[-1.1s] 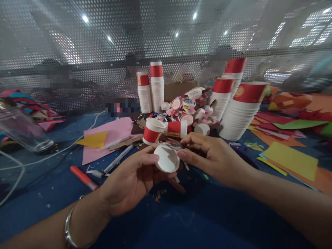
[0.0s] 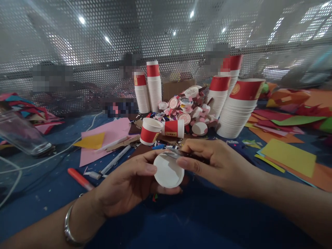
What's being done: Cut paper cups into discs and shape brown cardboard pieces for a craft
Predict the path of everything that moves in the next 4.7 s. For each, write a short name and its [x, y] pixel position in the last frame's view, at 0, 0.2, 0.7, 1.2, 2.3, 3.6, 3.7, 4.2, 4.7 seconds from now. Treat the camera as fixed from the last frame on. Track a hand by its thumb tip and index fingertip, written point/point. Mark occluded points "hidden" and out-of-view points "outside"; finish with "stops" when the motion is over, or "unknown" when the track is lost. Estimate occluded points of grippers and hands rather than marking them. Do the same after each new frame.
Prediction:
red and white paper cup: [150, 132] [150, 132] [150, 132] [150, 132] [150, 133] [161, 144] [158, 147] [170, 150] [165, 135]
small metal snips: [175, 154] [175, 155] hidden hidden hidden [191, 143] [194, 137] [189, 132] [190, 129]
left hand: [159, 170]/[178, 155] [159, 171]/[180, 158] [167, 166]/[171, 167] [141, 139]/[146, 138] [150, 143]/[149, 134] [153, 133]/[159, 136] [150, 133]/[157, 136] [166, 147]/[172, 132] [161, 144]/[164, 133]
right hand: [175, 159]/[187, 169] [176, 160]/[188, 171] [177, 149]/[187, 161] [178, 142]/[186, 154] [184, 132]/[191, 145] [176, 151]/[181, 152] [179, 144]/[183, 146] [180, 140]/[180, 144] [181, 136]/[182, 135]

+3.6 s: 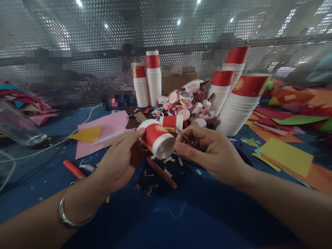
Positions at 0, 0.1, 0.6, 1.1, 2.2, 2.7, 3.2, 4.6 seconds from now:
red and white paper cup: [157, 139] [154, 142] [165, 146] [161, 130] [158, 127] [158, 128] [158, 128] [166, 133]
small metal snips: [187, 139] [191, 134] [186, 128] [187, 125] [164, 145] [165, 146] [166, 147] hidden
left hand: [149, 127]/[156, 132] [146, 127]/[153, 131] [160, 143]/[169, 128] [156, 140]/[161, 128] [160, 142]/[144, 126] [160, 144]/[143, 133] [159, 147]/[144, 133] [167, 148]/[153, 142]
right hand: [171, 147]/[177, 148] [174, 140]/[179, 142] [175, 136]/[176, 140] [177, 132]/[179, 131] [165, 142]/[168, 160] [166, 143]/[169, 162] [167, 144]/[171, 164] [166, 142]/[173, 161]

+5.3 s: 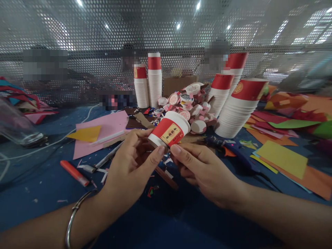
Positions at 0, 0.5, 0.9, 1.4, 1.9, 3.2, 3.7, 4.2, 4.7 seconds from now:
left hand: [166, 145]/[160, 135] [169, 150]/[162, 135] [163, 138]/[164, 132] [169, 146]/[167, 126] unknown
right hand: [168, 144]/[179, 167] [170, 145]/[181, 169] [168, 142]/[179, 164] [172, 146]/[178, 169] [172, 144]/[181, 168] [171, 145]/[179, 168] [173, 150]/[181, 177] [173, 148]/[180, 170] [171, 149]/[179, 171]

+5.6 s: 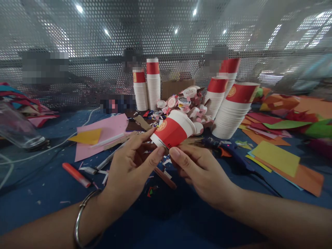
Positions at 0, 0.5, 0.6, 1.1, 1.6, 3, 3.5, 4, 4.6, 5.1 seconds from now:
left hand: [165, 145]/[161, 129] [164, 144]/[161, 129] [164, 143]/[161, 129] [163, 144]/[159, 131] [164, 146]/[158, 129] [170, 156]/[156, 137] [164, 143]/[157, 135] [165, 145]/[155, 135] [166, 147]/[156, 135] [162, 140]/[161, 134]

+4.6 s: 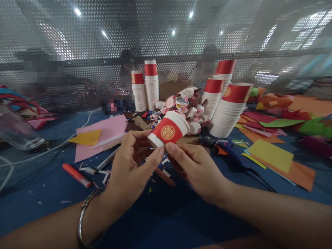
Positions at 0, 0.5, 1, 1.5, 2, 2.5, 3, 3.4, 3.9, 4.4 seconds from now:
red and white paper cup: [169, 130] [169, 129] [169, 130] [168, 130] [169, 132] [168, 140] stops
small metal snips: hidden hidden hidden hidden hidden hidden [169, 132] [166, 137] [178, 127] [181, 143]
white paper cup base disc: hidden hidden hidden hidden hidden [157, 144] [149, 136] [142, 142] [148, 165] [148, 174]
left hand: [164, 146]/[155, 135] [160, 139]/[159, 134] [162, 142]/[157, 133] [164, 147]/[154, 132] [163, 148]/[155, 131] [162, 151]/[153, 134] [147, 134]/[149, 126] [135, 133]/[144, 129] [149, 173]/[147, 163] [145, 169]/[152, 155]
right hand: [167, 142]/[176, 167] [166, 143]/[176, 164] [167, 143]/[176, 165] [166, 142]/[176, 164] [165, 140]/[174, 163] [165, 137]/[173, 160] [171, 132]/[176, 151] [167, 137]/[174, 154] [174, 132]/[182, 142] [169, 147]/[177, 147]

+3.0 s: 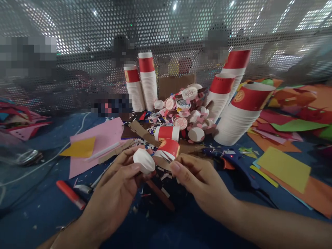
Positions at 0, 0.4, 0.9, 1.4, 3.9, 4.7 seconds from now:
red and white paper cup: [167, 153] [167, 153] [167, 153] [166, 156] hidden [237, 102]
small metal snips: [168, 157] [165, 161] [179, 148] [183, 162] hidden [245, 92]
white paper cup base disc: [144, 161] [137, 170] [144, 195] [145, 201] [142, 202] [140, 203]
left hand: [142, 160]/[144, 147] [127, 160]/[139, 152] [146, 206]/[143, 194] [143, 194]/[150, 177] [147, 200]/[159, 175] [146, 198]/[159, 178]
right hand: [170, 162]/[177, 179] [165, 166]/[174, 180] [173, 159]/[183, 164] [168, 168]/[178, 166] unknown

